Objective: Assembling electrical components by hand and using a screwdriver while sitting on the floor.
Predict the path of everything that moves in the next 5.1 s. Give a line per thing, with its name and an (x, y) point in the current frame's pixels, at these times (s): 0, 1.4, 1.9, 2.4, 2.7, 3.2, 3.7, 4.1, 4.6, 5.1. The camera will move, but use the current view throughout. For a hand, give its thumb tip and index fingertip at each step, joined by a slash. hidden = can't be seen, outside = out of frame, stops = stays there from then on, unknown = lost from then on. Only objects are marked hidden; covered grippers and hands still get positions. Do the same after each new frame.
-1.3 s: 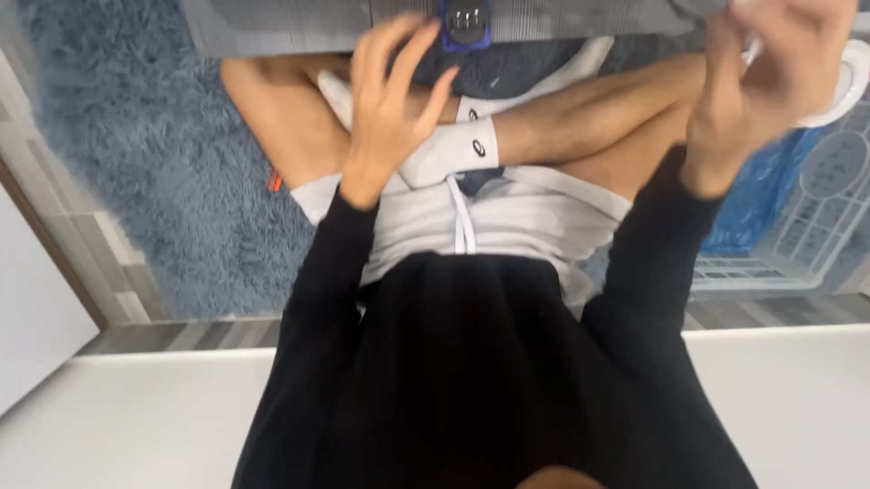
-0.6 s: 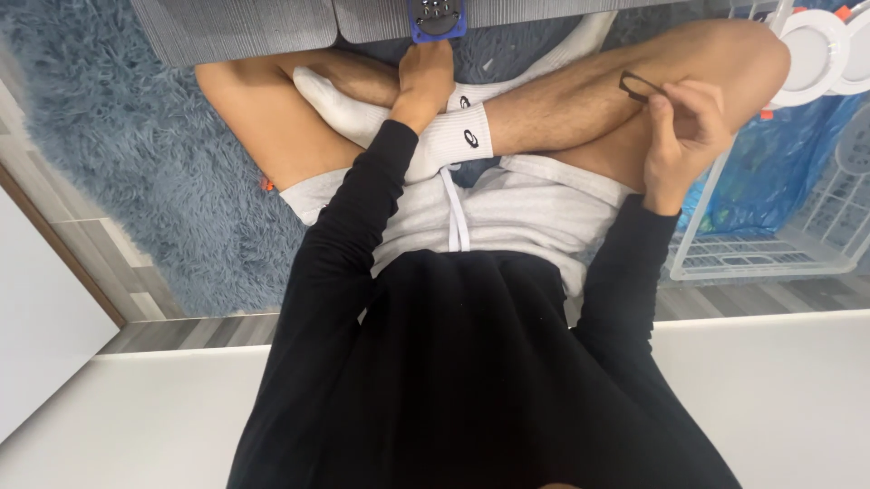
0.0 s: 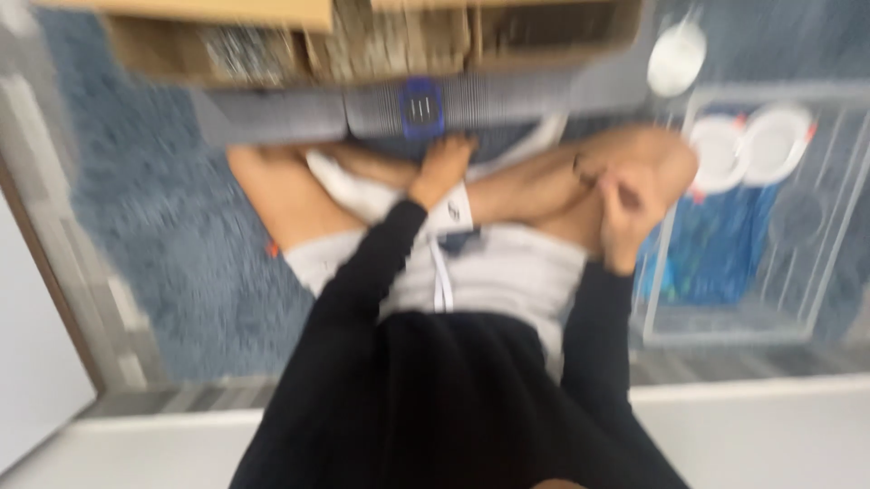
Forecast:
thin black gasket: (587, 168) (587, 178) (586, 176) (584, 176) (584, 177) (581, 176) (534, 172) (472, 198) (456, 174) (447, 127)
left hand: (462, 152)/(470, 144) (467, 162)/(472, 160) (458, 161)/(466, 160) (393, 177)/(411, 172) (291, 120)/(313, 116) (300, 116)/(314, 106) (377, 158)/(372, 143) (451, 208)/(459, 211) (438, 175)/(446, 178) (434, 149)/(438, 149)
right hand: (598, 172)/(609, 171) (597, 180)/(604, 175) (596, 181)/(602, 175) (595, 181)/(599, 174) (595, 181)/(599, 176) (593, 179)/(596, 175) (531, 171)/(532, 167) (483, 185)/(477, 187) (467, 169)/(465, 168) (467, 141)/(466, 139)

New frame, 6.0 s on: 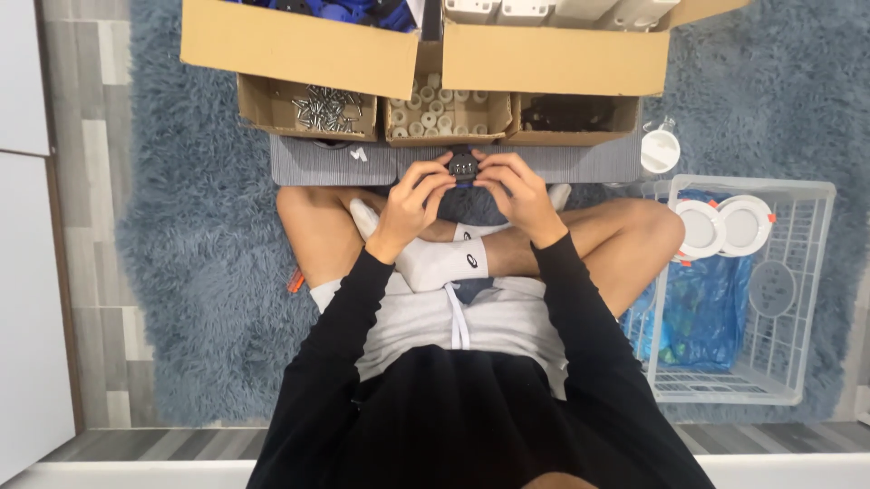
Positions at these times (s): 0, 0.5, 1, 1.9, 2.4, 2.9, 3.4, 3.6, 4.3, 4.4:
blue socket with black terminal back: (462, 168) (468, 166) (455, 176) (450, 182) (462, 177) (469, 197) (465, 216) (461, 222) (433, 219) (433, 218)
thin black gasket: (462, 163) (464, 162) (460, 172) (458, 178) (463, 172) (466, 196) (463, 214) (457, 220) (430, 212) (430, 211)
left hand: (451, 179)/(455, 177) (449, 179)/(451, 182) (460, 195)/(442, 161) (461, 200)/(442, 164) (465, 193)/(448, 159) (467, 211)/(458, 181) (446, 212)/(447, 199) (438, 212)/(439, 211) (411, 214)/(409, 187) (412, 214)/(411, 187)
right hand: (475, 176)/(475, 174) (476, 175)/(475, 174) (475, 191)/(474, 187) (469, 196)/(471, 196) (481, 181)/(478, 176) (482, 182)/(479, 175) (478, 201)/(475, 196) (475, 200)/(473, 197) unknown

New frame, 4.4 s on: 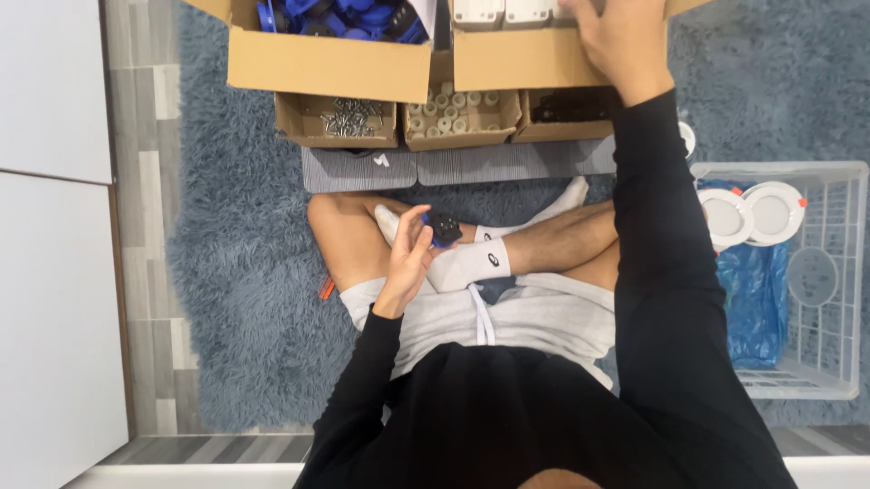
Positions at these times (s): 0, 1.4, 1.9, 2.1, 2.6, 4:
blue socket with black terminal back: (442, 230) (493, 258) (495, 258) (494, 258) (467, 253) (427, 262)
white socket housing box: hidden (503, 253) (506, 248) (502, 245) (471, 237) (434, 245)
left hand: (428, 231)/(427, 207) (500, 275)/(499, 243) (503, 276)/(508, 248) (503, 276)/(507, 246) (486, 263)/(472, 208) (432, 249)/(438, 231)
right hand: outside/(596, 3) (479, 279)/(489, 230) (484, 275)/(497, 234) (486, 270)/(496, 232) (468, 261)/(472, 231) (416, 108)/(446, 111)

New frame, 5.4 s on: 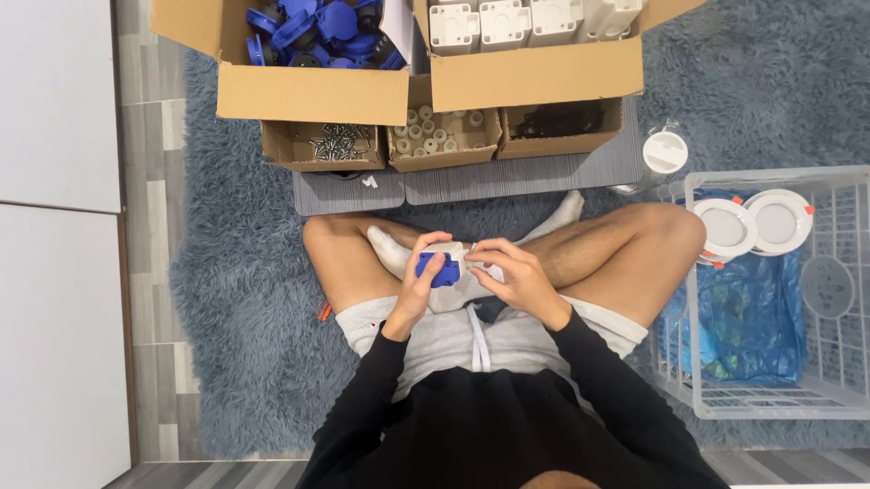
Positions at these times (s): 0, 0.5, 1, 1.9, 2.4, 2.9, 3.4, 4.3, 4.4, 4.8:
blue socket with black terminal back: (438, 269) (443, 272) (471, 284) (458, 262) (451, 250) (458, 197) (454, 176) stops
white socket housing box: (446, 254) (445, 253) (466, 264) (460, 246) (454, 235) (463, 189) (455, 187) stops
orange-handled screwdriver: (325, 311) (325, 311) (325, 311) (325, 311) (325, 311) (325, 311) (325, 311) (293, 304) (291, 304) (281, 302)
left hand: (442, 253)/(449, 236) (465, 267)/(453, 243) (493, 286)/(472, 250) (477, 263)/(467, 239) (469, 246)/(460, 226) (469, 214)/(451, 172) (463, 200)/(428, 171) (329, 282)/(327, 274) (328, 286)/(326, 278) (291, 305)/(285, 299)
right hand: (472, 267)/(465, 259) (474, 265)/(473, 263) (486, 246)/(480, 263) (496, 256)/(486, 249) (466, 256)/(467, 222) (488, 194)/(481, 172) (471, 234)/(461, 231) (464, 248)/(459, 249) (464, 248)/(458, 248) (456, 254)/(452, 251)

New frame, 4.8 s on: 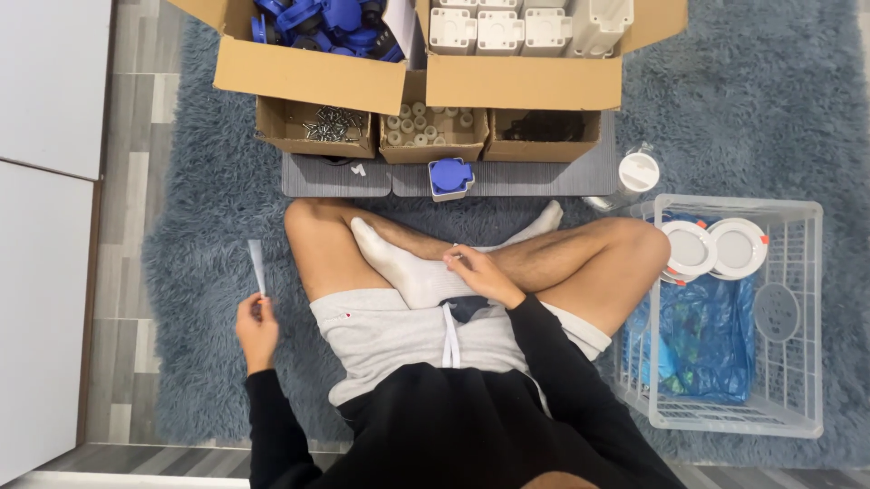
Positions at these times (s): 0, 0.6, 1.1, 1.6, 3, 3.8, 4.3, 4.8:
orange-handled screwdriver: (260, 296) (422, 272) (444, 261) (406, 153) (483, 220) (503, 233) (550, 189) (526, 162)
small metal screw: hidden hidden hidden hidden (379, 234) (399, 241) (447, 237) hidden
left hand: (271, 299)/(266, 294) (366, 253)/(378, 239) (384, 249)/(394, 241) (421, 254)/(416, 240) (378, 241)/(380, 218) (392, 240)/(394, 235) (450, 256)/(442, 231) (481, 200)/(462, 173)
right hand: (446, 260)/(442, 257) (435, 285)/(428, 262) (459, 275)/(461, 252) (440, 162)/(468, 140) (514, 217)/(540, 202) (527, 235)/(554, 220) (570, 184)/(630, 135) unknown

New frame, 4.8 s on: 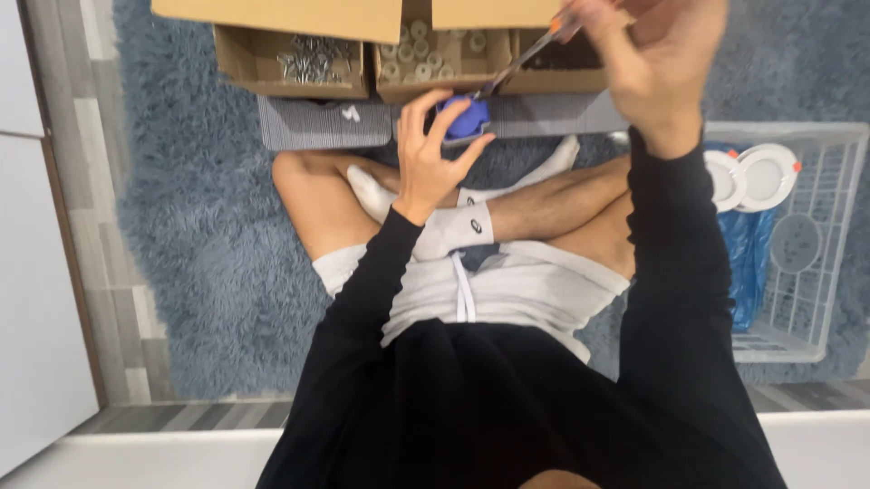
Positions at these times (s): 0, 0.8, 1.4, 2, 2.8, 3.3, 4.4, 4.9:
orange-handled screwdriver: (565, 86) (516, 14) (517, 29) (521, 24) (517, 20) (511, 36) (516, 29) (514, 49)

